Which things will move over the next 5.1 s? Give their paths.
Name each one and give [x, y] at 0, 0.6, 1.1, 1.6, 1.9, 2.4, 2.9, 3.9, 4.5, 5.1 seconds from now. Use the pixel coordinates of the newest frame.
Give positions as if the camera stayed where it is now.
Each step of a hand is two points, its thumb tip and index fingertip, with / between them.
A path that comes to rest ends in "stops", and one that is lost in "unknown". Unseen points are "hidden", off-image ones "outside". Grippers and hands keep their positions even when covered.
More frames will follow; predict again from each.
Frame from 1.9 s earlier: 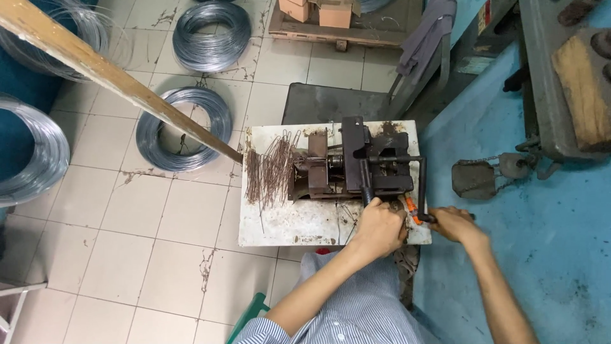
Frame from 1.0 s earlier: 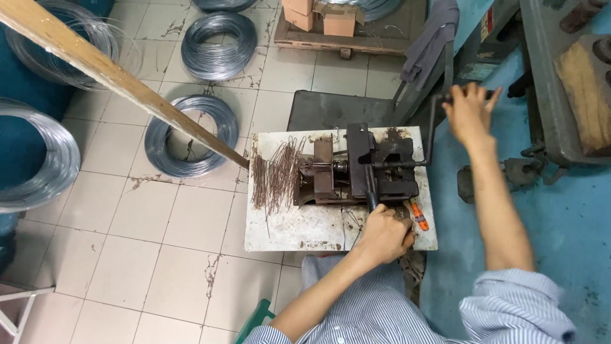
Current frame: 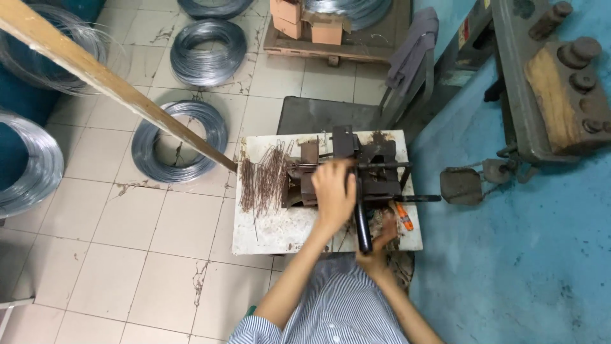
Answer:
black metal crank handle: [405, 180] [405, 180] [405, 180] [405, 180] [417, 172] [412, 173] [418, 158] [411, 171] stops
black hinged clamp lever: [358, 196] [353, 140] [332, 75] stops
left hand: [353, 175]/[352, 164] [324, 164]/[320, 137] [328, 157]/[322, 136] [319, 156]/[320, 139] [317, 156]/[316, 142] [311, 161]/[315, 141] [305, 162]/[309, 145] [309, 185]/[315, 164] [275, 204]/[269, 193] [275, 188]/[271, 183]
right hand: [367, 234]/[392, 223] [340, 136]/[355, 130] [323, 51]/[338, 42] [397, 113]/[399, 116] [400, 152]/[394, 157] [403, 155]/[398, 162] [410, 152]/[417, 151] [330, 169]/[325, 163] [323, 174]/[317, 171] [279, 218]/[280, 196]

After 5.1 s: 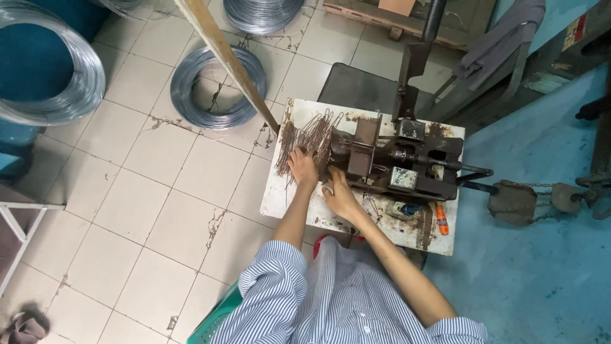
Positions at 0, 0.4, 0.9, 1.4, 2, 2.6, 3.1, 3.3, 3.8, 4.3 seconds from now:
bent copper-colored wire loop: hidden hidden hidden [303, 140] [358, 157] [366, 157] [371, 162] [382, 161] [389, 149] [377, 148]
left hand: [316, 159]/[313, 153] [315, 156]/[310, 153] [315, 152]/[313, 151] [307, 135]/[307, 131] [351, 141]/[351, 132] [340, 150]/[347, 151] [352, 149]/[359, 149] [355, 153]/[359, 151] [347, 159]/[352, 152] [349, 158]/[355, 147]
right hand: [322, 192]/[327, 169] [326, 194]/[326, 173] [327, 194]/[324, 179] [331, 177]/[323, 167] [368, 176]/[362, 172] [383, 163]/[392, 166] [390, 173]/[396, 173] [409, 174]/[410, 172] [424, 159]/[426, 157] [397, 159]/[404, 156]

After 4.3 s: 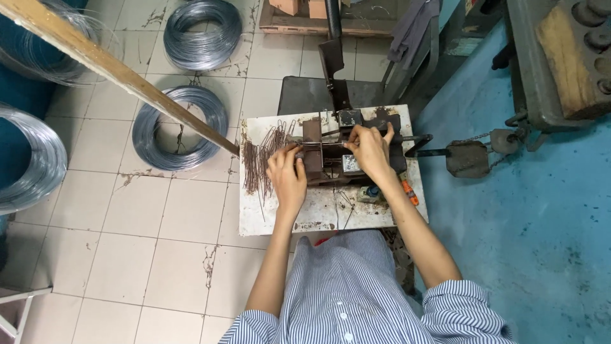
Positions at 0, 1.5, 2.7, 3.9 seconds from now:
left hand: [299, 160]/[301, 148] [335, 164]/[318, 141] [330, 172]/[330, 146] [330, 165]/[318, 137]
right hand: [345, 148]/[350, 145] [335, 195]/[332, 179] [426, 129]/[425, 138] [414, 130]/[412, 148]

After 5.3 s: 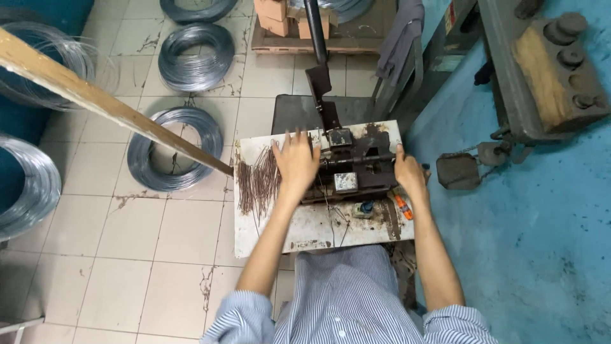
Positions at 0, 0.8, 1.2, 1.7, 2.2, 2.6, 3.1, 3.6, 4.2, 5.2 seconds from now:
black metal crank handle: [408, 162] [416, 164] [416, 164] [416, 164] [416, 164] [416, 164] [416, 164] [416, 164] [405, 160] [401, 181]
black hinged clamp lever: [320, 70] [329, 67] [351, 170] [348, 169] [347, 168] [345, 167] stops
left hand: [321, 147]/[306, 130] [351, 55]/[334, 39] [388, 197]/[380, 192] [373, 268]/[376, 226] [400, 236]/[375, 224] [383, 229]/[375, 221] [393, 232]/[379, 220] [393, 229]/[378, 219] [392, 228]/[381, 218] [386, 225]/[379, 215]
right hand: [398, 144]/[400, 164] [368, 157]/[366, 140] [375, 157]/[377, 139] [383, 150]/[390, 139] [386, 149]/[390, 139] [385, 150]/[390, 141] [383, 150]/[389, 141] [383, 150]/[388, 140] [394, 149]/[397, 138] [414, 214]/[409, 203]

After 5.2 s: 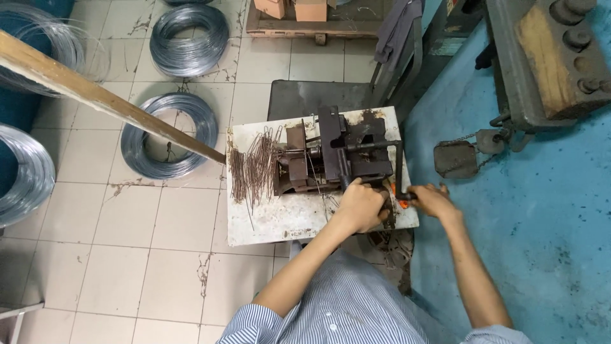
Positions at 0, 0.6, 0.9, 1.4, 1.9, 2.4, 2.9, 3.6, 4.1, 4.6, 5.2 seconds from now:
black metal crank handle: [399, 171] [416, 116] [399, 109] [397, 156] [420, 158] [407, 105] [392, 129] [401, 170] [422, 143] [409, 105] [402, 106]
right hand: [412, 205]/[407, 193] [439, 101]/[446, 89] [403, 96]/[419, 58] [400, 182]/[399, 172] [453, 179]/[443, 171] [417, 79]/[428, 55] [404, 149]/[393, 105] [410, 200]/[406, 192] [453, 156]/[445, 149] [423, 79]/[424, 60] [415, 78]/[413, 62]

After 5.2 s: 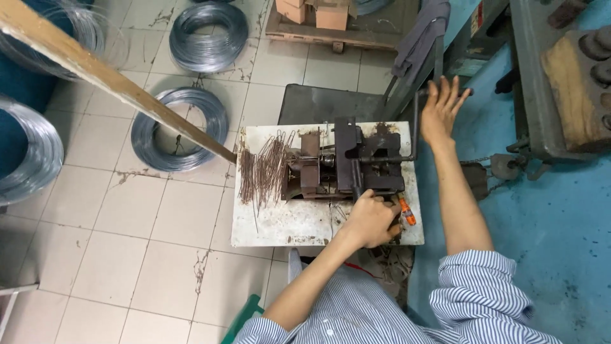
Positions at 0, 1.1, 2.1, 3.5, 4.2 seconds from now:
black metal crank handle: [415, 124] [409, 159] [421, 189] [415, 127] [406, 170]
left hand: [399, 230]/[384, 221] [394, 221]/[392, 205] [396, 221]/[393, 211] [402, 233]/[384, 233] [401, 220]/[387, 226]
right hand: [432, 98]/[431, 82] [400, 177]/[404, 155] [440, 234]/[437, 224] [421, 117]/[430, 85] [404, 194]/[403, 173]

